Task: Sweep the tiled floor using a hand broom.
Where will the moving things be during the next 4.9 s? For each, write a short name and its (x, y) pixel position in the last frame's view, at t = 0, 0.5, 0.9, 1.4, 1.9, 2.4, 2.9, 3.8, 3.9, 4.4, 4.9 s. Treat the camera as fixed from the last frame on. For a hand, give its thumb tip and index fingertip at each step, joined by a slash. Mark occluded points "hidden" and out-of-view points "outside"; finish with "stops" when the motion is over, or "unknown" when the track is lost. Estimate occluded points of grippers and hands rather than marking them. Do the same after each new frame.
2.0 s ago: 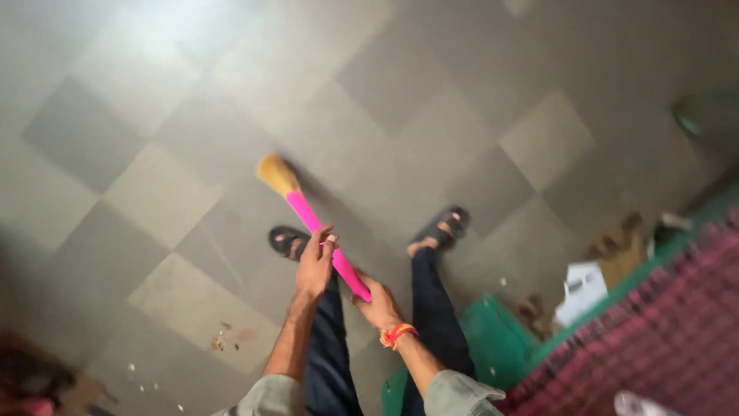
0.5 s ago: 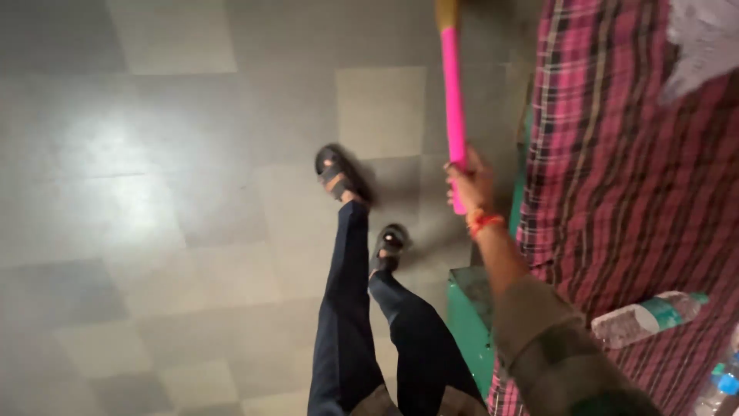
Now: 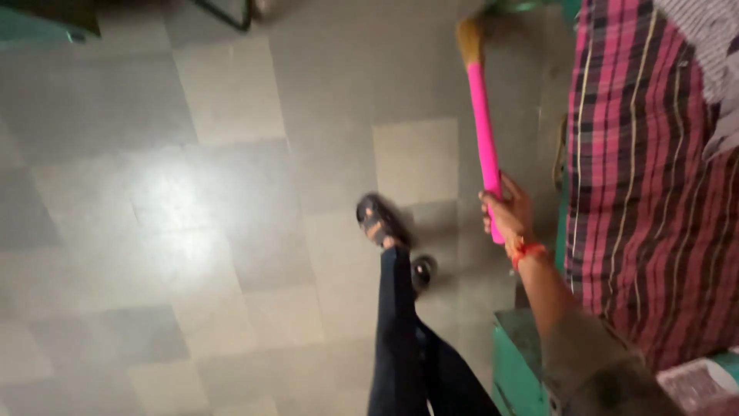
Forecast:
hand broom with pink handle: (482, 118) (452, 120) (423, 115) (421, 131) (485, 97) (402, 94) (375, 129) (337, 148) (325, 169) (373, 133) (299, 210)
left hand: (639, 399)/(652, 405) (422, 206)/(435, 200) (362, 175)/(358, 160) (428, 205)/(416, 193) (451, 191)/(440, 182) (436, 186)/(415, 176) (431, 191)/(419, 184) (390, 211)/(378, 208) (383, 222)/(372, 219) (393, 225)/(385, 221) (338, 269)/(333, 262)
right hand: (482, 195)/(492, 168) (453, 194)/(459, 172) (456, 210)/(460, 174) (462, 208)/(464, 173) (506, 177)/(513, 142) (458, 178)/(453, 141) (439, 182)/(427, 146) (397, 207)/(385, 171) (387, 217)/(374, 182) (415, 207)/(410, 171) (365, 268)/(349, 234)

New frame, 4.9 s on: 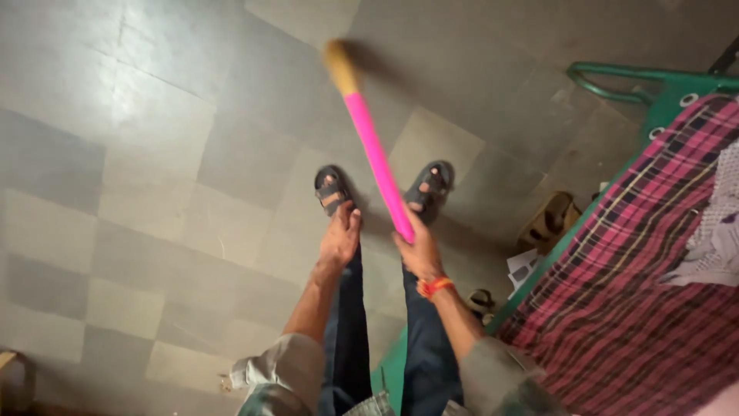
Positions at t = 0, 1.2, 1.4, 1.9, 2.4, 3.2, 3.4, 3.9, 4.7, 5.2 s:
hand broom with pink handle: (371, 141) (395, 132) (337, 148) (438, 135) (348, 137) (327, 136) (358, 124) (445, 113) (477, 97) (333, 149)
left hand: (356, 210)/(349, 201) (342, 197)/(338, 185) (339, 197)/(335, 185) (350, 187)/(344, 174) (371, 206)/(361, 194) (360, 190)/(361, 190) (396, 198)/(395, 193) (445, 179)/(440, 172) (399, 183)/(392, 173) (356, 209)/(352, 194)
right hand: (395, 224)/(406, 189) (389, 209)/(403, 181) (353, 227)/(362, 192) (419, 208)/(434, 178) (362, 231)/(370, 200) (368, 201)/(362, 175) (401, 215)/(399, 186) (453, 184)/(454, 165) (473, 184)/(492, 150) (387, 220)/(381, 182)

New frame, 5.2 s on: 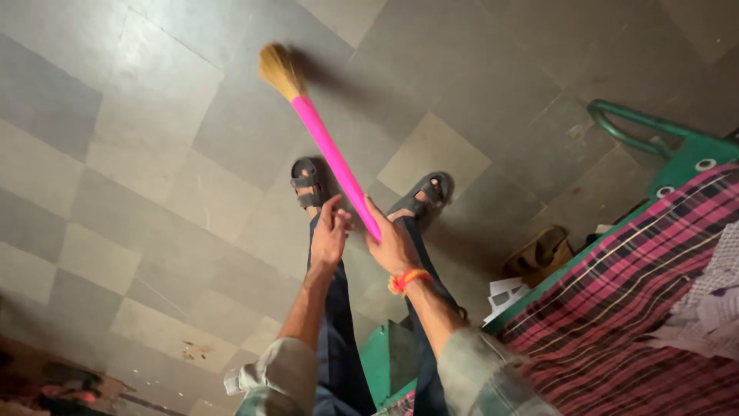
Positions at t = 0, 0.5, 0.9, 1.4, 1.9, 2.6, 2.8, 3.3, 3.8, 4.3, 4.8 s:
hand broom with pink handle: (327, 148) (358, 123) (213, 160) (412, 126) (287, 143) (451, 263) (431, 243) (485, 295) (500, 250) (460, 216) (463, 206)
left hand: (341, 213)/(340, 197) (278, 193)/(281, 176) (210, 187)/(216, 173) (266, 187)/(273, 171) (249, 195)/(255, 182) (351, 233)/(358, 217) (333, 247)/(339, 230) (382, 249)/(385, 234) (356, 243)/(357, 229) (367, 246)/(367, 230) (347, 241)/(349, 227)
right hand: (370, 232)/(370, 192) (349, 218)/(366, 179) (247, 256)/(251, 217) (370, 200)/(399, 175) (295, 239)/(311, 199) (392, 293)/(422, 285) (375, 302)/(405, 284) (435, 309)/(454, 304) (458, 265)/(474, 259) (424, 292)/(444, 270) (432, 285)/(454, 259)

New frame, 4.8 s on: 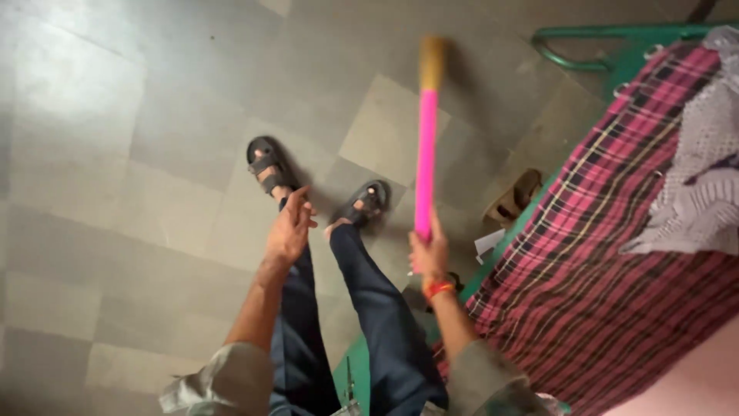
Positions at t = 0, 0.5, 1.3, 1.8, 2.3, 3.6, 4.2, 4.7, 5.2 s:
hand broom with pink handle: (427, 146) (290, 128) (278, 87) (103, 175) (227, 26) outside outside outside (90, 87)
left hand: (310, 204)/(310, 190) (267, 214)/(268, 202) (153, 171)/(151, 154) (132, 216)/(130, 200) (125, 156)/(130, 142) (160, 85)/(163, 77) (143, 72)/(149, 63) (159, 135)/(164, 127) (143, 138)/(145, 126)
right hand: (412, 237)/(429, 205) (306, 223)/(315, 178) (302, 189)/(312, 145) (182, 249)/(164, 203) (263, 135)/(267, 85) (240, 61)/(218, 1) outside outside (194, 139)/(161, 101)

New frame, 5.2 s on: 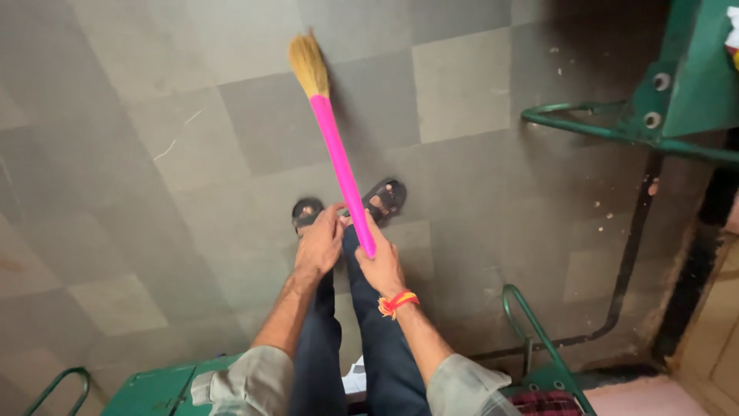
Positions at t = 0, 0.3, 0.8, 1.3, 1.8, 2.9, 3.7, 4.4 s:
hand broom with pink handle: (338, 150) (368, 126) (275, 149) (312, 147) (206, 186) (174, 176) (218, 194) (285, 112)
left hand: (340, 221)/(342, 206) (296, 226)/(298, 215) (266, 234)/(269, 224) (232, 214)/(236, 199) (195, 239)/(203, 227) (186, 224)/(194, 212) (189, 220)/(190, 206) (181, 206)/(187, 190)
right hand: (366, 251)/(372, 210) (376, 234)/(386, 192) (309, 247)/(311, 205) (321, 259)/(333, 218) (221, 289)/(235, 244) (228, 265)/(227, 223) (229, 297)/(245, 255) (295, 214)/(308, 175)

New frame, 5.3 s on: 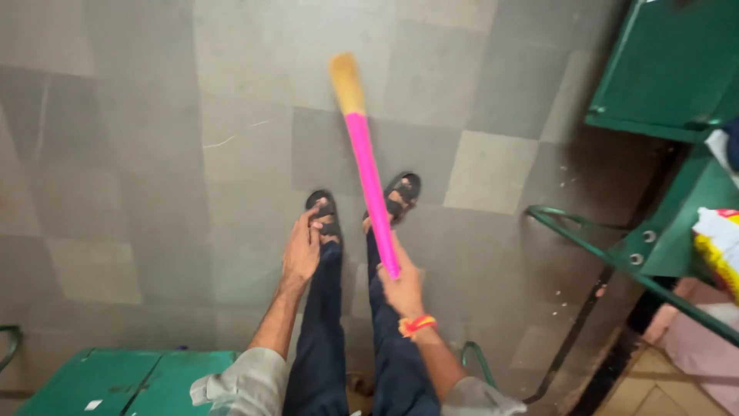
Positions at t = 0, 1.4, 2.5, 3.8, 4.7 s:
hand broom with pink handle: (366, 166) (579, 100) (508, 75) (456, 24) outside
left hand: (313, 224)/(316, 209) (455, 156)/(454, 162) (395, 157)/(395, 154) (366, 122)/(377, 123) (465, 28)/(470, 23)
right hand: (382, 264)/(392, 231) (546, 171)/(560, 149) (488, 150)/(490, 143) (451, 129)/(467, 91) (590, 13)/outside

